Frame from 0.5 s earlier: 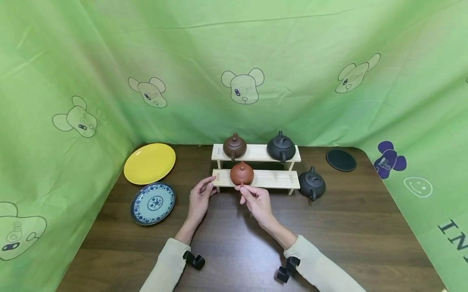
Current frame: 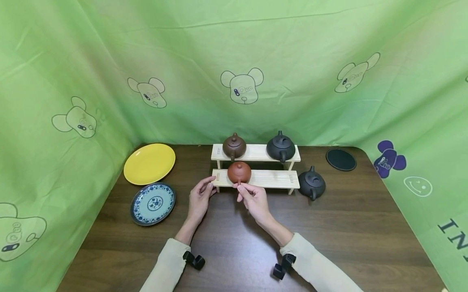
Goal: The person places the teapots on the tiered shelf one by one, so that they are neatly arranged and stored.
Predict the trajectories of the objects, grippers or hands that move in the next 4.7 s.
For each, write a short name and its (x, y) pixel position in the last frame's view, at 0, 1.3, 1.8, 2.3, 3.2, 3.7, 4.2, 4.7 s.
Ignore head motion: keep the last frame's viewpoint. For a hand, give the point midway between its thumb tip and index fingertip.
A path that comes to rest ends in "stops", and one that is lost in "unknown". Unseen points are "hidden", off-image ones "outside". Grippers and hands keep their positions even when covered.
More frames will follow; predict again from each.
right hand: (239, 188) (244, 191) (253, 194) (271, 197) (304, 200) (320, 201) (321, 201) (313, 196)

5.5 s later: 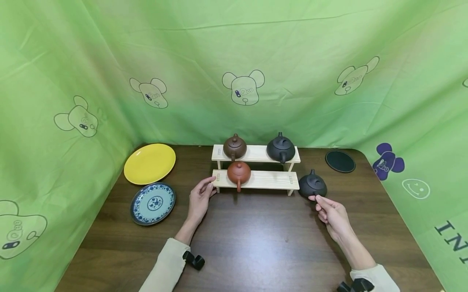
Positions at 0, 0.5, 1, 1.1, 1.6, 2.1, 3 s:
black clay teapot: (313, 186) (320, 187) (317, 188) (315, 188) (299, 189) (289, 187) (280, 177)
right hand: (317, 198) (325, 200) (322, 204) (320, 205) (305, 208) (294, 205) (283, 191)

